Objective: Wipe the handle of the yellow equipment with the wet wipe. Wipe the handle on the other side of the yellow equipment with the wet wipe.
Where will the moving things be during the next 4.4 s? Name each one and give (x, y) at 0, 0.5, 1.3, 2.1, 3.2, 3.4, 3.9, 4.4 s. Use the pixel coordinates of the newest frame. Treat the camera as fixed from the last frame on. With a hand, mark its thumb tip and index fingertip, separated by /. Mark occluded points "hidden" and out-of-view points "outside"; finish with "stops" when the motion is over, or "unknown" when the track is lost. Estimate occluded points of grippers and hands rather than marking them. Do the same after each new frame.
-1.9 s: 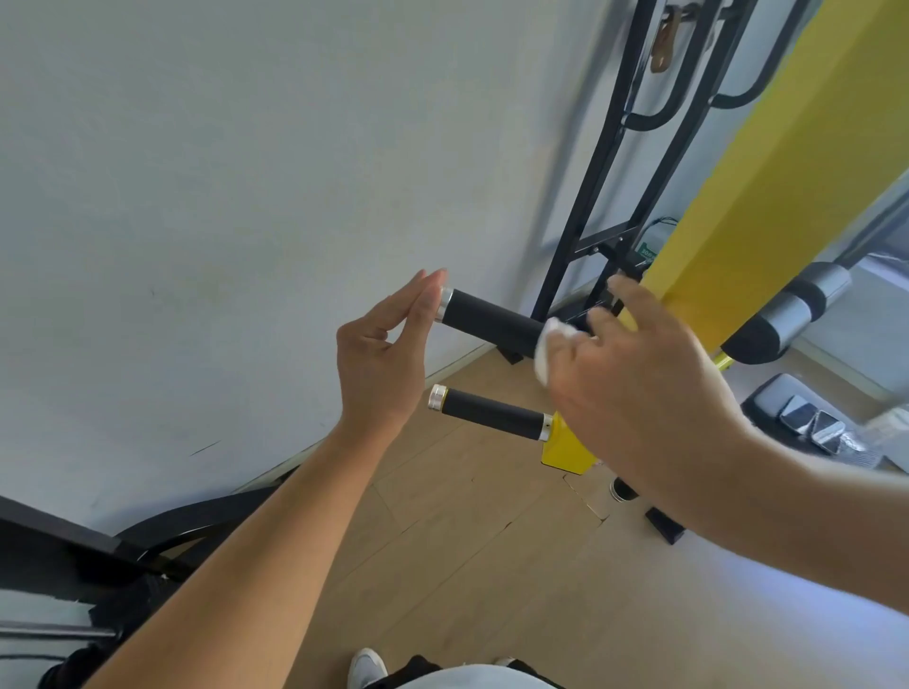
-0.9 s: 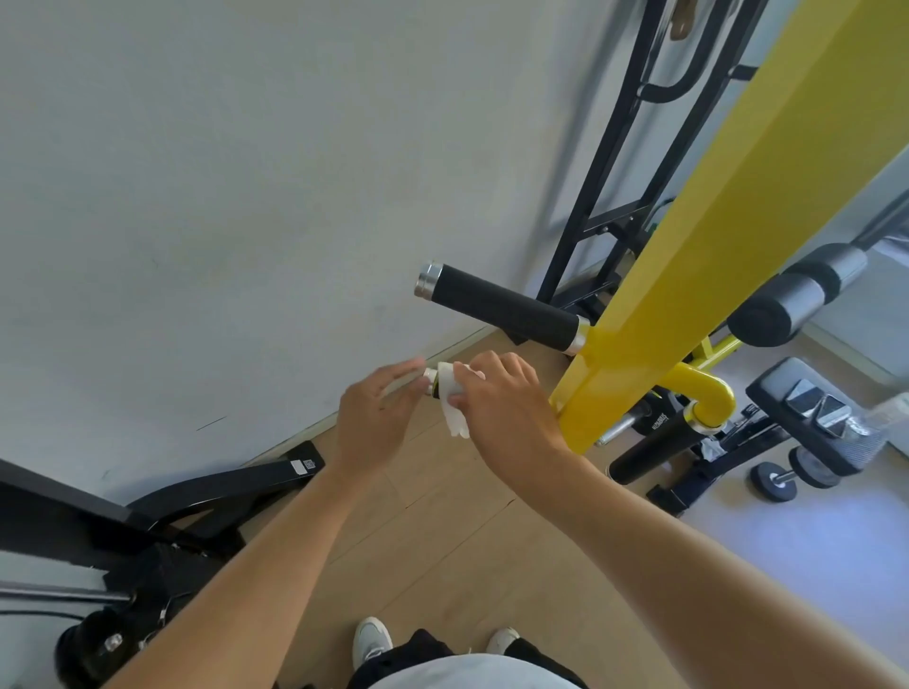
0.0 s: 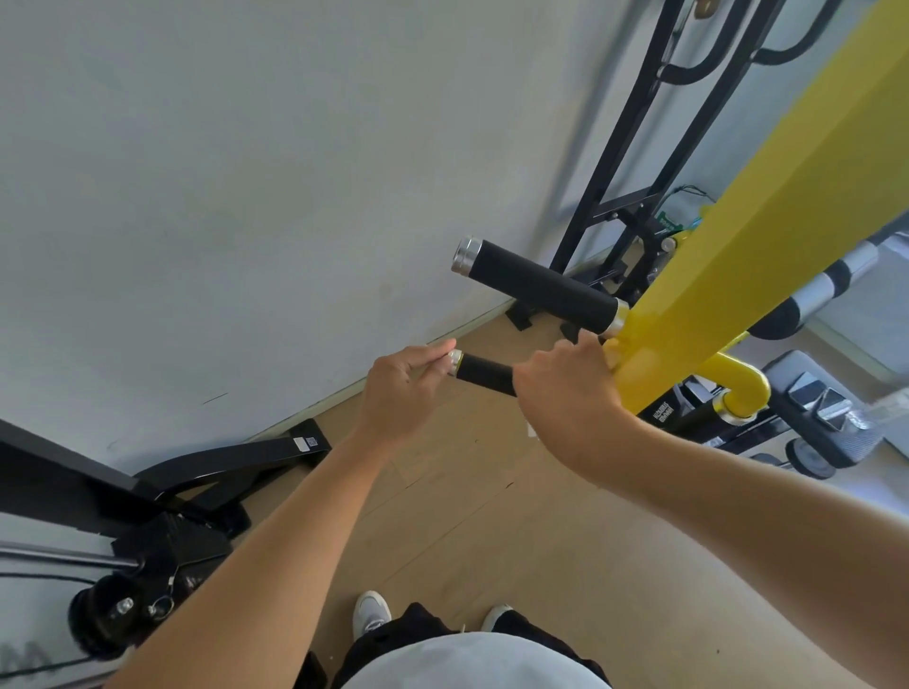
white wet wipe: (531, 429) (541, 432) (476, 390) (487, 389) (472, 375) (542, 412) (535, 403) (467, 535)
left hand: (445, 358)/(451, 340) (452, 360)/(461, 342) (455, 358)/(464, 342) (455, 360)/(464, 340) (458, 353)/(466, 337) (459, 355)/(466, 336) (451, 356)/(457, 337) (416, 459)/(409, 452)
right hand: (530, 394)/(540, 376) (543, 399)/(556, 384) (487, 396)/(488, 359) (504, 386)/(522, 376) (476, 383)/(487, 358) (550, 397)/(558, 376) (549, 407)/(559, 382) (496, 515)/(488, 512)

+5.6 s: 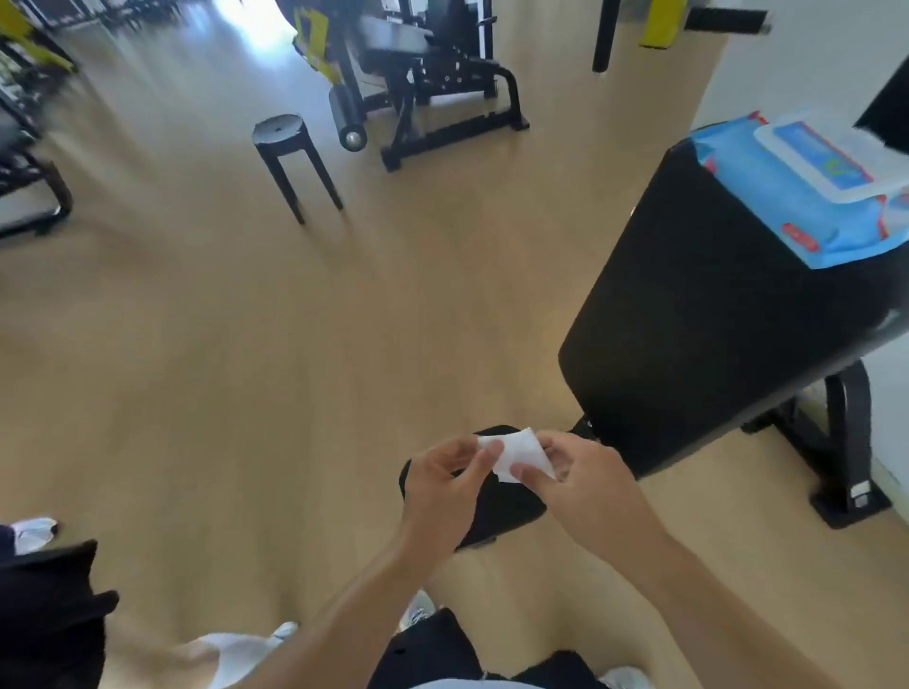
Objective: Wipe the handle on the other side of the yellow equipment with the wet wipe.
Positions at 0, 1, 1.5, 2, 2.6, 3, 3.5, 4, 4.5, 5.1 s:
white wet wipe: (517, 455) (492, 251) (480, 156) (558, 92) outside (599, 9) (604, 12) (600, 33) stops
left hand: (495, 445)/(501, 464) (496, 217)/(487, 237) (465, 141)/(464, 153) (511, 73)/(513, 77) outside outside outside outside outside outside
right hand: (516, 464)/(518, 449) (484, 251)/(510, 256) (494, 150)/(492, 162) (566, 86)/(566, 88) outside outside/(602, 10) (603, 2)/(609, 12) (599, 26)/(609, 34) (597, 26)/(614, 35) (597, 30)/(605, 41)

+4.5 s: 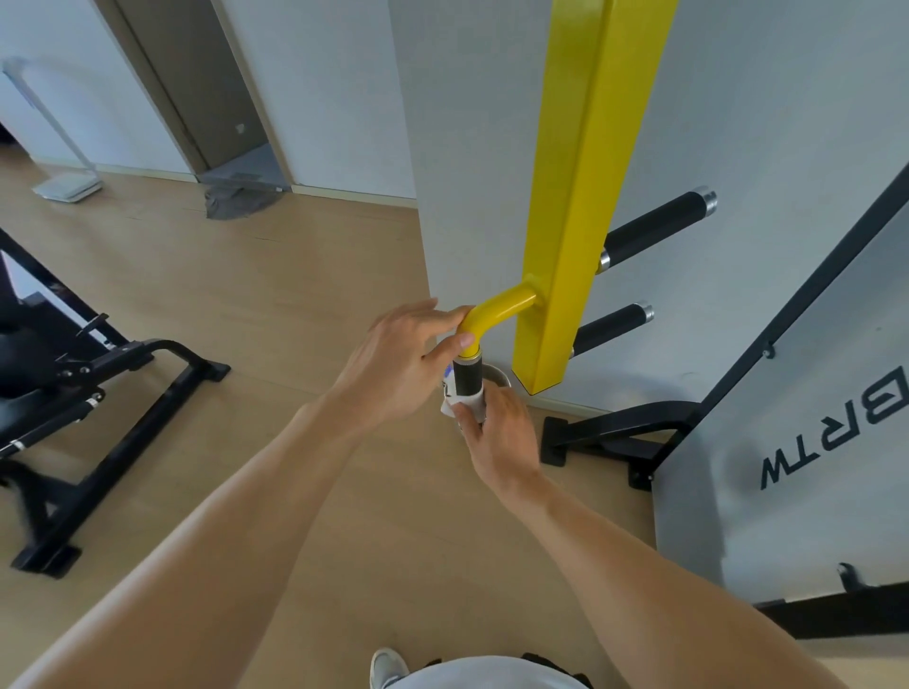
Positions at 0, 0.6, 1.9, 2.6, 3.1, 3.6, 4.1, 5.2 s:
white wet wipe: (464, 405) (470, 406) (456, 395) (460, 393) (463, 383) (460, 373) (461, 380) hidden
left hand: (466, 332)/(479, 315) (467, 334)/(480, 329) (461, 324)/(469, 322) (460, 332)/(461, 344) (461, 332)/(468, 333) (459, 328)/(468, 329) (461, 330)/(468, 324) (611, 227)/(529, 160)
right hand: (453, 401)/(470, 389) (454, 403)/(474, 408) (461, 384)/(469, 376) (457, 378)/(462, 374) (454, 365)/(461, 352) (455, 348)/(461, 351) (448, 361)/(458, 355) (613, 232)/(597, 229)

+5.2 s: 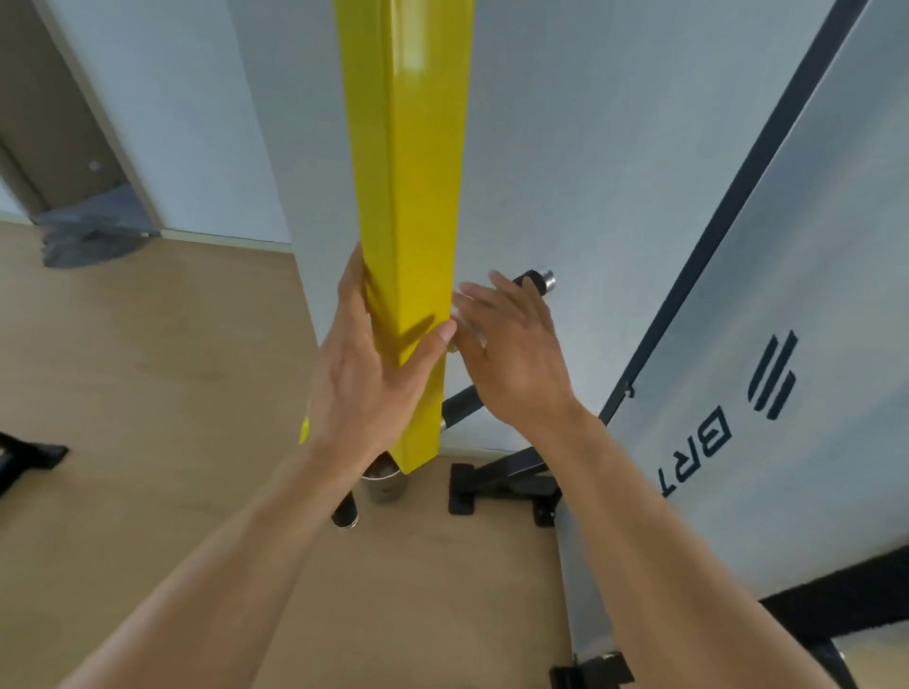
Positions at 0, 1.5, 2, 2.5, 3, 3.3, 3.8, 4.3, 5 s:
white wet wipe: hidden (448, 336) (460, 330) (446, 324) (465, 314) (471, 310) (475, 309) (472, 307) (500, 293)
left hand: (447, 317)/(365, 247) (416, 329)/(406, 313) (414, 360)/(417, 358) (409, 347)/(368, 308) (410, 344)/(374, 313) (410, 346)/(375, 320) stops
right hand: (460, 313)/(452, 305) (462, 347)/(445, 314) (475, 343)/(456, 311) (455, 336)/(431, 304) (468, 335)/(449, 299) (473, 325)/(466, 290) (485, 312)/(481, 292) (481, 312)/(478, 289) (514, 301)/(514, 283)

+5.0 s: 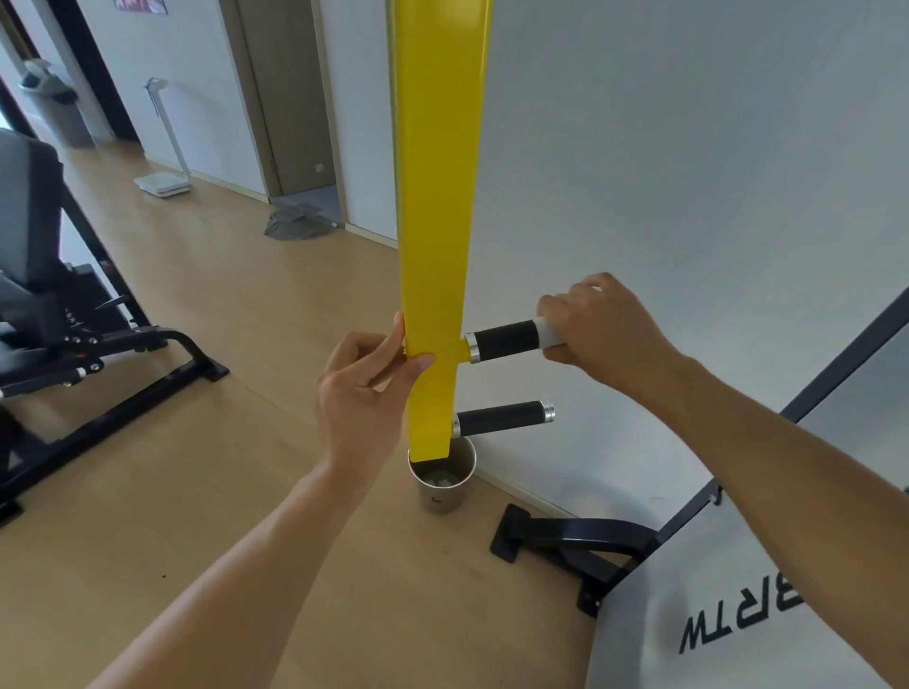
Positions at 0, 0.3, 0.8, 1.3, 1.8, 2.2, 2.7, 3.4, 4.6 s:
white wet wipe: (548, 332) (478, 352) (497, 344) (622, 327) (456, 419) (475, 420) (484, 423) (495, 461) (510, 393)
left hand: (425, 357)/(406, 326) (422, 359)/(403, 330) (420, 359)/(401, 327) (419, 356)/(400, 327) (418, 357)/(398, 327) (417, 365)/(394, 329) (430, 407)/(412, 396) (488, 469)/(486, 465) (441, 459)/(418, 454)
right hand: (562, 344)/(565, 326) (473, 359)/(482, 333) (487, 361)/(484, 329) (623, 301)/(611, 308) (461, 412)/(455, 420) (486, 426)/(474, 411) (484, 416)/(483, 394) (498, 449)/(495, 449) (528, 368)/(532, 374)

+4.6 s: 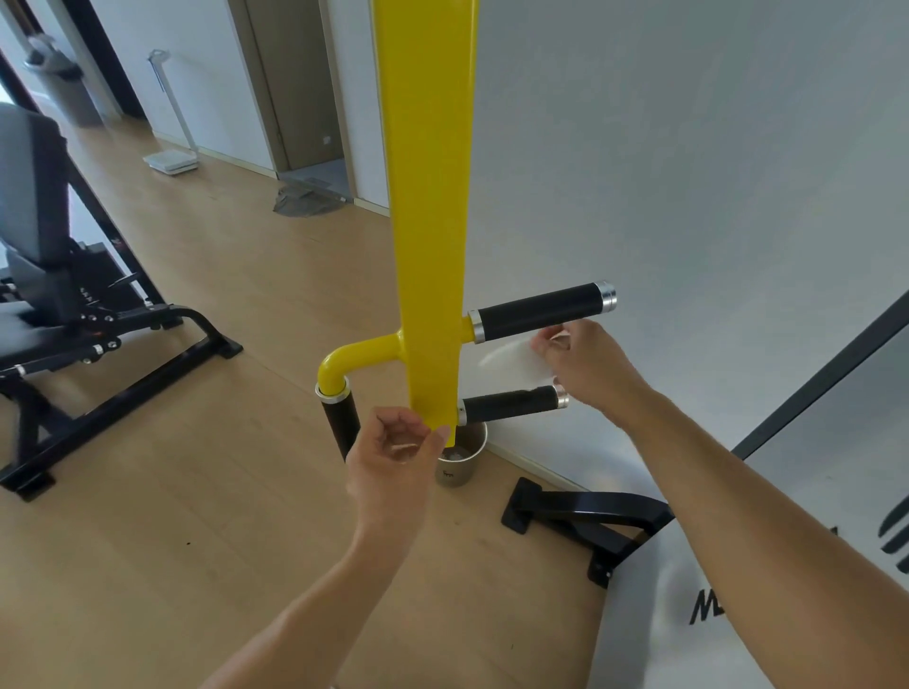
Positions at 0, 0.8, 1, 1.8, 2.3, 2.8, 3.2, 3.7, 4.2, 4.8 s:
white wet wipe: (517, 362) (480, 415) (494, 408) (468, 421) (466, 415) (486, 424) (475, 410) (515, 395) (532, 395) (530, 400)
left hand: (444, 430)/(420, 425) (455, 391)/(389, 320) (455, 395)/(388, 321) (454, 403)/(382, 317) (445, 421)/(381, 310) (443, 416)/(377, 316) (449, 416)/(379, 309) (452, 420)/(383, 307) (428, 403)/(385, 309) (431, 405)/(387, 313)
right hand: (536, 336)/(541, 342) (479, 425)/(469, 396) (503, 422)/(485, 388) (473, 430)/(467, 397) (457, 423)/(453, 394) (479, 414)/(469, 391) (475, 417)/(467, 392) (519, 414)/(513, 380) (536, 415)/(533, 379) (533, 405)/(528, 378)

